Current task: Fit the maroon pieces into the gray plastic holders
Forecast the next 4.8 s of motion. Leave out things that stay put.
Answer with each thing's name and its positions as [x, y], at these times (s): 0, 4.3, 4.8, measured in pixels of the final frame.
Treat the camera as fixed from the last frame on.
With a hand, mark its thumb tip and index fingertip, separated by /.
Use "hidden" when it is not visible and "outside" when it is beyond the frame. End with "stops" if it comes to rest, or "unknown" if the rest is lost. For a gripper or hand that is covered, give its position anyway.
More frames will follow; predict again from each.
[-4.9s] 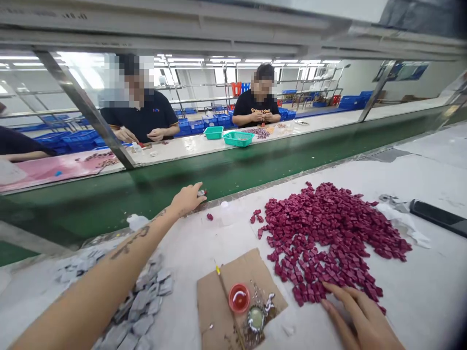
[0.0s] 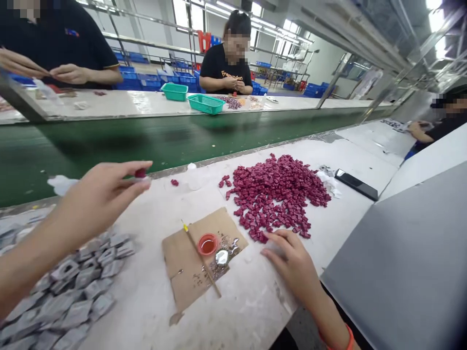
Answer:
right hand: [270, 244]/[268, 234] outside outside

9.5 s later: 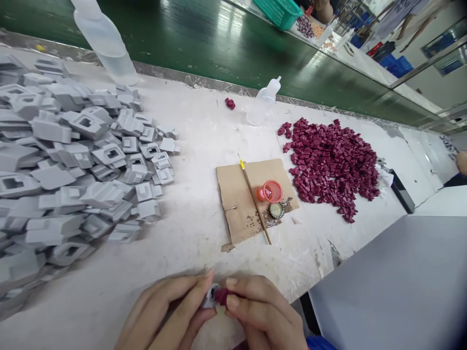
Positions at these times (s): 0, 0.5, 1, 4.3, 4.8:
gray plastic holder: hidden hidden [224, 106] [213, 79] [213, 79]
maroon plastic piece: [223, 296] [218, 295] [233, 99] [222, 84] [222, 84]
right hand: [237, 311]/[228, 303] [219, 321]/[210, 306] [326, 203]/[317, 191] unknown

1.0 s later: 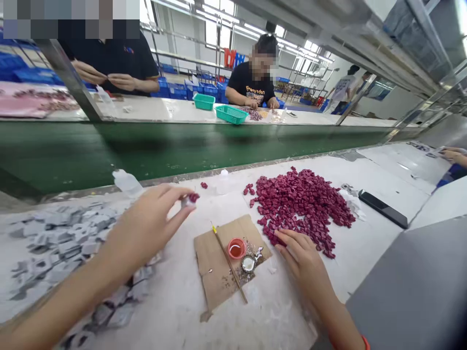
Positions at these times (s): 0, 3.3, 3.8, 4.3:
gray plastic holder: [188, 203] [191, 177] stops
maroon plastic piece: [193, 197] [196, 178] stops
maroon plastic piece: hidden hidden outside [164, 248]

